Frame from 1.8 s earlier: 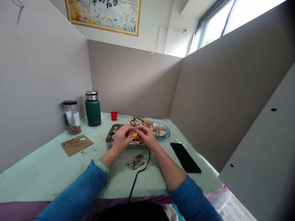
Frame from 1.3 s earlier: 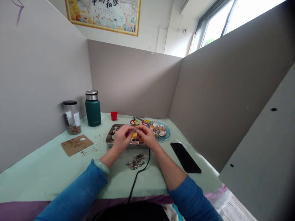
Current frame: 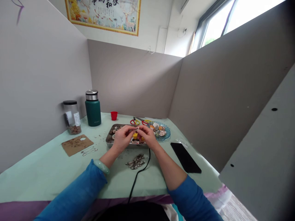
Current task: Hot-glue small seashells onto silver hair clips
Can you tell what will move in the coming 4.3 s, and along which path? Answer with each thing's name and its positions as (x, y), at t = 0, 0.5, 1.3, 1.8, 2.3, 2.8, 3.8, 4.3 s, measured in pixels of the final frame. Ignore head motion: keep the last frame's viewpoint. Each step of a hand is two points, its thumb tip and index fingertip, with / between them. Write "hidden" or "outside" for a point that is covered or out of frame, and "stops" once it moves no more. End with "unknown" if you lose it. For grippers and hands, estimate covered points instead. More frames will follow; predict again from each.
yellow hot glue gun: (136, 136) (136, 136) (136, 136) (136, 136) (136, 136) (136, 136) (140, 134) (146, 121)
small seashell: (136, 129) (136, 129) (136, 129) (135, 128) (133, 128) (131, 126) (129, 125) (128, 125)
left hand: (135, 130)/(136, 130) (135, 131)/(136, 130) (134, 131)/(136, 130) (133, 130)/(135, 129) (132, 129)/(134, 129) (131, 128)/(132, 127) (130, 126)/(129, 126) (128, 125)/(127, 125)
right hand: (138, 130)/(136, 129) (137, 130)/(136, 130) (137, 130)/(137, 130) (137, 130)/(137, 132) (138, 129)/(139, 131) (143, 128)/(140, 126) (140, 135)/(142, 129) (149, 122)/(149, 122)

